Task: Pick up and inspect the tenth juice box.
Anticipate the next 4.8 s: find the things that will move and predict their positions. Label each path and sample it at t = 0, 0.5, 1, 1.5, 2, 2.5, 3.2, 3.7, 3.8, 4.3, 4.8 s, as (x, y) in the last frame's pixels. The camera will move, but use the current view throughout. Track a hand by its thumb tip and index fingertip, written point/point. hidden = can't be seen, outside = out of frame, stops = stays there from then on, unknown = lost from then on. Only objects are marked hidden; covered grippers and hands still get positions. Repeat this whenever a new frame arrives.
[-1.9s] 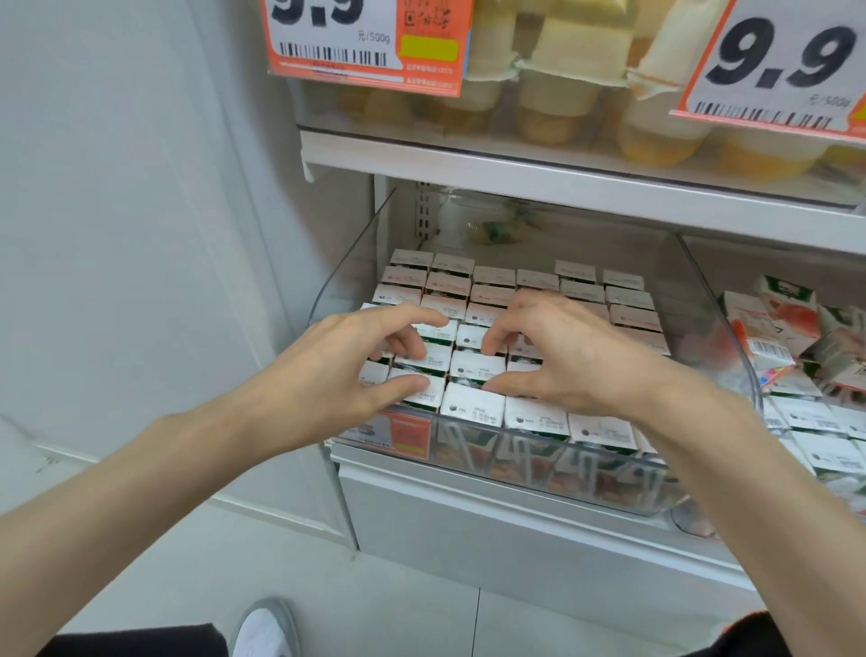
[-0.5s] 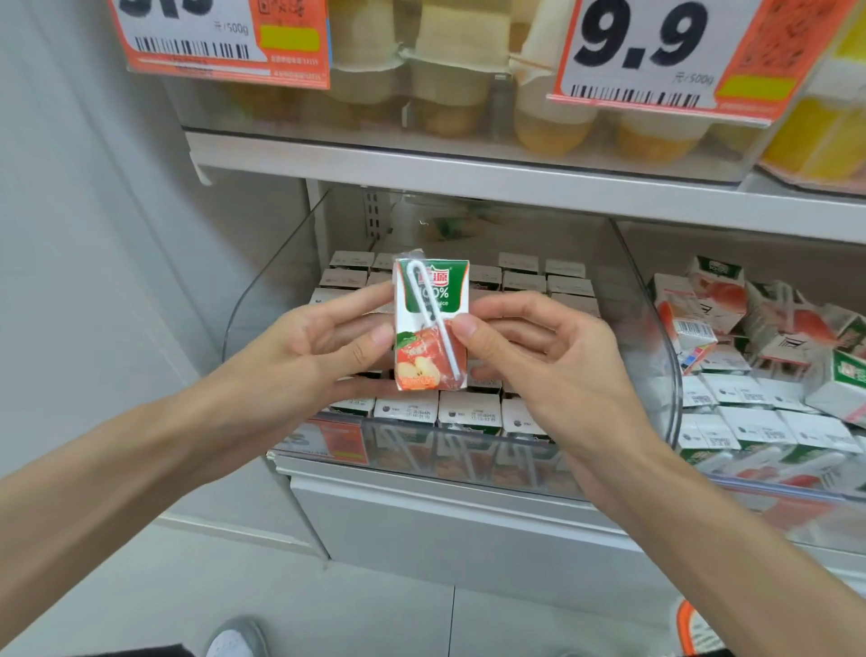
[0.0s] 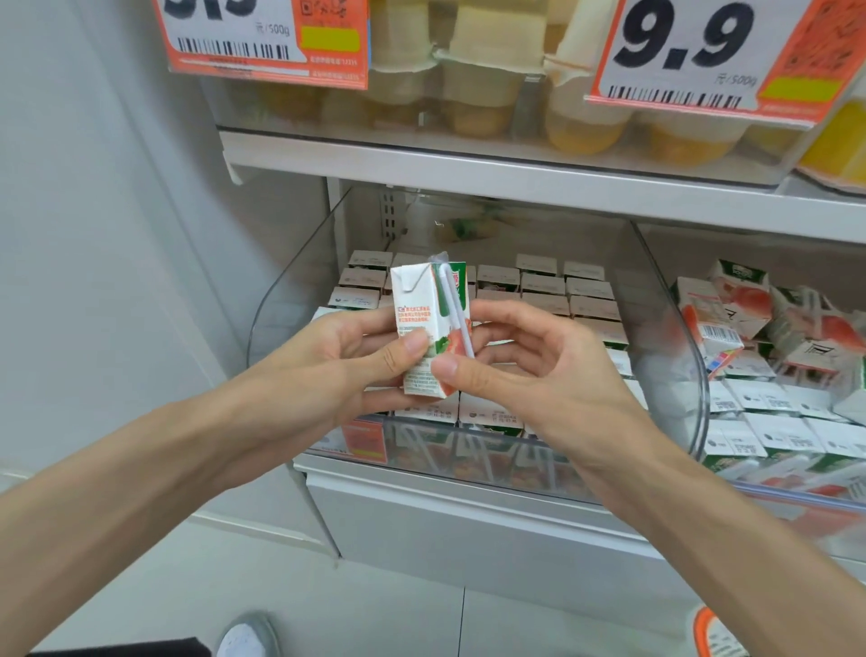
small apple juice box with straw: (430, 328) (432, 318) (429, 317) (437, 315) (425, 315) (438, 328) (449, 318) (443, 326) stops
left hand: (426, 343)/(459, 323) (417, 333)/(435, 311) (416, 329)/(439, 315) (403, 319)/(431, 297) (413, 320)/(448, 318) (413, 320)/(429, 315) (418, 330)/(426, 306) (408, 298)/(441, 288) (410, 298)/(441, 290) (426, 343)/(428, 295) (425, 360)/(430, 307)
right hand: (441, 373)/(452, 318) (448, 359)/(451, 336) (475, 331)/(460, 320) (475, 333)/(477, 322) (460, 333)/(455, 324) (461, 344)/(458, 320) (477, 314)/(469, 287) (482, 361)/(452, 299) (459, 367)/(452, 298) (456, 339)/(476, 263) (456, 367)/(452, 309)

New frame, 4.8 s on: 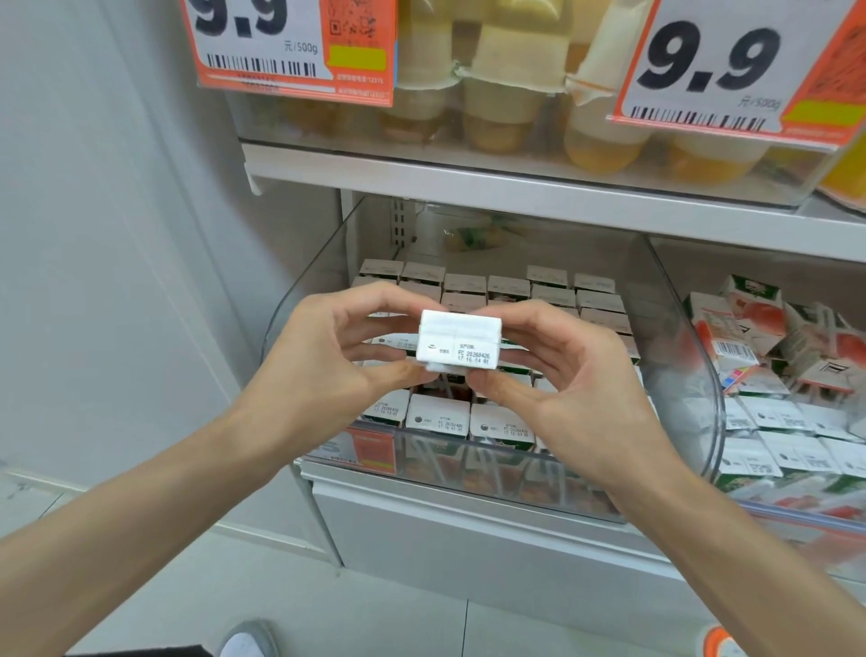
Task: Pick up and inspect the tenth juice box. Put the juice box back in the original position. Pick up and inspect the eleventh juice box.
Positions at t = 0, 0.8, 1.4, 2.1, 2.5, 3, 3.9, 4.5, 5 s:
small apple juice box with straw: (459, 340) (452, 345) (457, 327) (451, 340) (453, 351) (442, 343) (447, 375) (447, 375) hidden
small apple juice box with straw: hidden (384, 365) (384, 365) hidden hidden hidden (392, 368) (394, 331) (432, 338)
left hand: (439, 372)/(445, 320) (456, 385)/(437, 335) (426, 340)/(420, 313) (425, 343)/(439, 302) (431, 340)/(446, 297) (427, 367)/(441, 298) (404, 382)/(409, 347) (416, 318)/(409, 305) (426, 364)/(428, 314)
right hand: (469, 380)/(467, 322) (466, 392)/(462, 316) (470, 371)/(485, 310) (487, 334)/(473, 299) (483, 321)/(464, 312) (456, 333)/(447, 286) (448, 384)/(442, 360) (418, 371)/(419, 309) (459, 346)/(457, 317)

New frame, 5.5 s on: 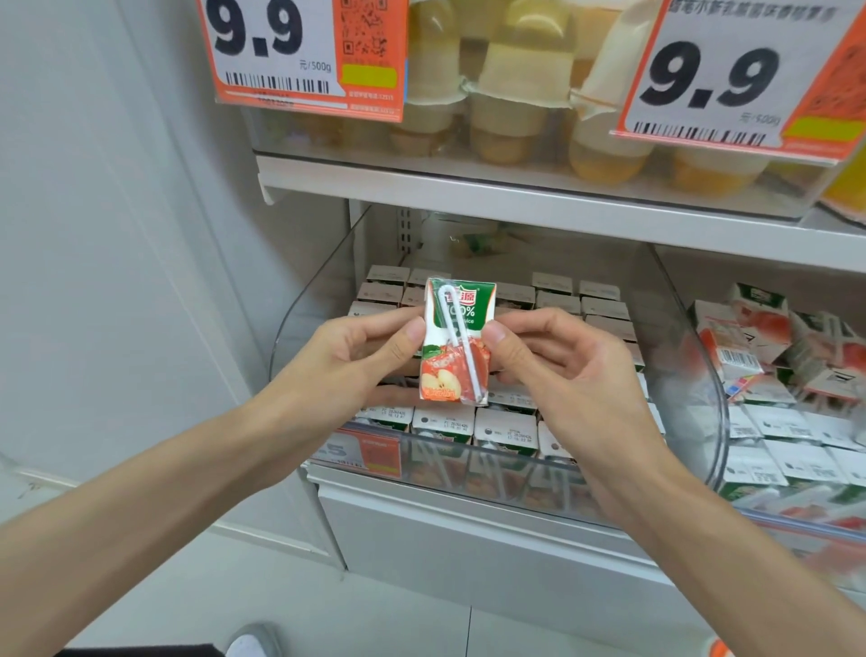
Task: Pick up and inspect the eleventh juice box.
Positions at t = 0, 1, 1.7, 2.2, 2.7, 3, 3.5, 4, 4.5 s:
small apple juice box with straw: (456, 341) (446, 338) (451, 345) (444, 348) (444, 339) (464, 332) (451, 343) (444, 334) (441, 330)
left hand: (421, 326)/(456, 316) (433, 304)/(472, 337) (464, 301)/(442, 363) (448, 321)/(451, 371) (430, 344)/(424, 339) (418, 337)/(438, 325) (449, 361)/(476, 341) (427, 337)/(446, 341) (421, 329)/(445, 330)
right hand: (493, 335)/(491, 332) (480, 326)/(457, 362) (475, 311)/(444, 364) (467, 325)/(456, 346) (471, 334)/(466, 339) (494, 323)/(485, 326) (479, 322)/(440, 329) (476, 341)/(462, 341) (486, 337)/(469, 328)

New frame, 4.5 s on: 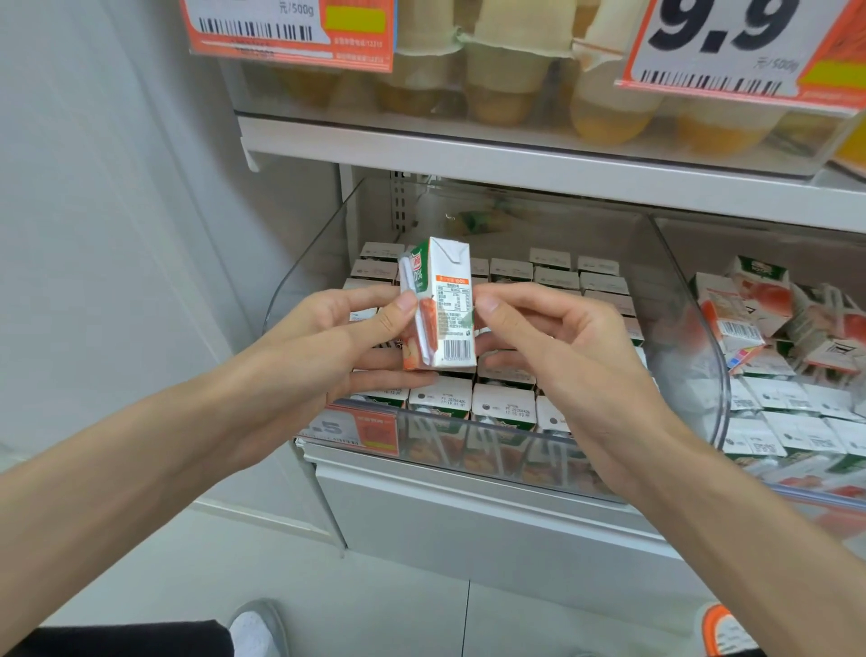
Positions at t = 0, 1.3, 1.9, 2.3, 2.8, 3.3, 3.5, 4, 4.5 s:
small apple juice box with straw: (437, 303) (449, 309) (447, 314) (445, 306) (436, 323) (419, 314) (420, 307) stops
left hand: (416, 302)/(441, 304) (411, 287)/(445, 311) (430, 356)/(436, 306) (430, 338)/(437, 286) (432, 347)/(467, 308) (431, 332)/(449, 289) (435, 347)/(440, 273) (424, 353)/(432, 281) (461, 360)/(403, 296)
right hand: (483, 310)/(466, 301) (489, 298)/(454, 309) (453, 362)/(467, 303) (461, 326)/(462, 283) (453, 339)/(462, 301) (458, 330)/(453, 305) (455, 331)/(450, 308) (462, 325)/(452, 304) (426, 358)/(430, 286)

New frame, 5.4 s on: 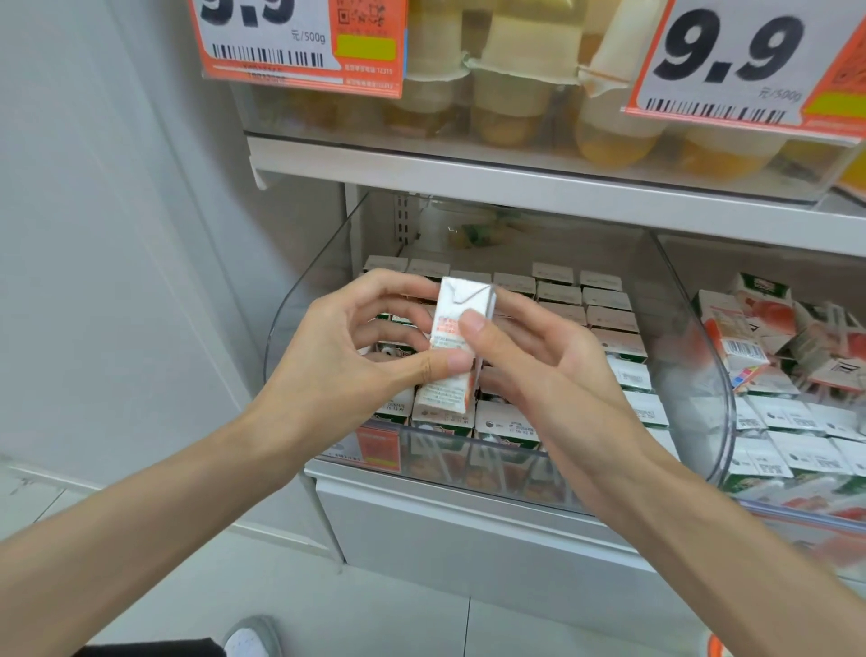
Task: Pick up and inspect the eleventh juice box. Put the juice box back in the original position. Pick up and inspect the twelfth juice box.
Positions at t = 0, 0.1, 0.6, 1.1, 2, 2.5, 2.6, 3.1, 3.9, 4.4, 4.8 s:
small apple juice box with straw: (456, 344) (471, 333) (482, 324) (439, 324) (416, 328) (385, 362) (385, 362) (385, 362) hidden hidden hidden
small apple juice box with straw: hidden hidden hidden hidden (340, 352) (340, 352) (340, 352) (340, 352) (388, 333) (455, 339) (448, 347)
left hand: (462, 362)/(442, 298) (452, 333)/(446, 292) (454, 341)/(461, 312) (437, 378)/(421, 309) (387, 357)/(406, 277) (332, 352)/(329, 312) (327, 358)/(323, 319) (317, 371)/(315, 330) (374, 368)/(386, 315) (412, 337)/(458, 333) (425, 348)/(464, 347)
right hand: (466, 320)/(463, 291) (490, 303)/(472, 300) (500, 297)/(489, 307) (442, 378)/(446, 291) (422, 350)/(418, 297) (394, 374)/(391, 348) (385, 374)/(387, 344) (342, 369)/(357, 337) (415, 329)/(429, 275) (494, 343)/(493, 334) (495, 337)/(470, 327)

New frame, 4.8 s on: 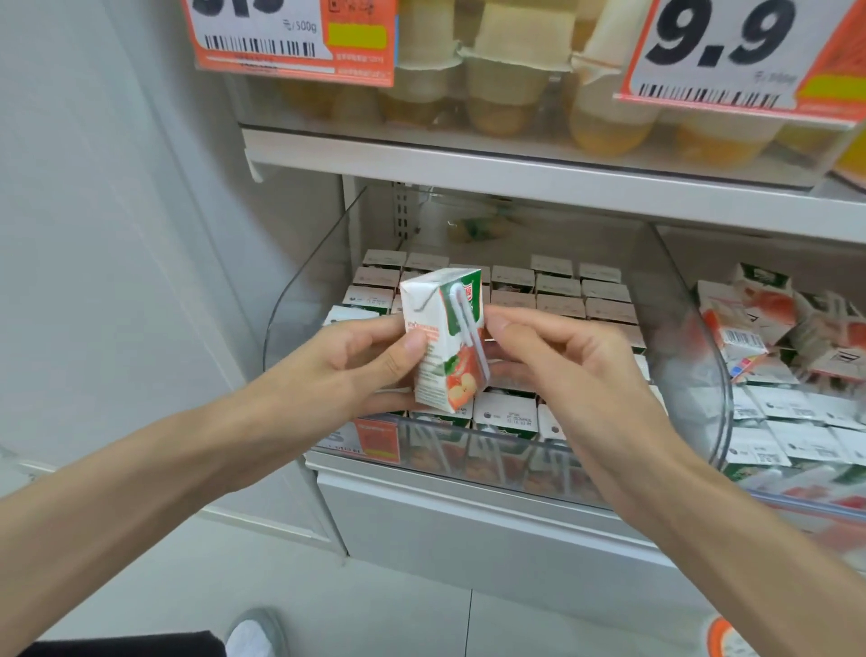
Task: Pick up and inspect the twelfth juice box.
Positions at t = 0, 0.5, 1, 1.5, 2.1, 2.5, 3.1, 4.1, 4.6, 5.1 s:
small apple juice box with straw: (445, 339) (436, 321) (428, 316) (429, 317) (422, 310) (421, 322) (433, 321) (434, 330) (433, 320) (433, 308)
left hand: (421, 339)/(461, 339) (405, 315)/(433, 313) (398, 318)/(420, 310) (401, 320)/(433, 308) (398, 306)/(429, 299) (398, 305)/(425, 300) (407, 315)/(444, 306) (407, 297)/(429, 268) (399, 306)/(434, 276) (397, 307)/(435, 286)
right hand: (492, 328)/(467, 319) (451, 358)/(457, 306) (460, 331)/(446, 311) (456, 340)/(464, 309) (458, 340)/(445, 315) (454, 357)/(453, 320) (445, 352)/(451, 316) (476, 326)/(451, 282) (452, 353)/(450, 283) (450, 350)/(452, 281)

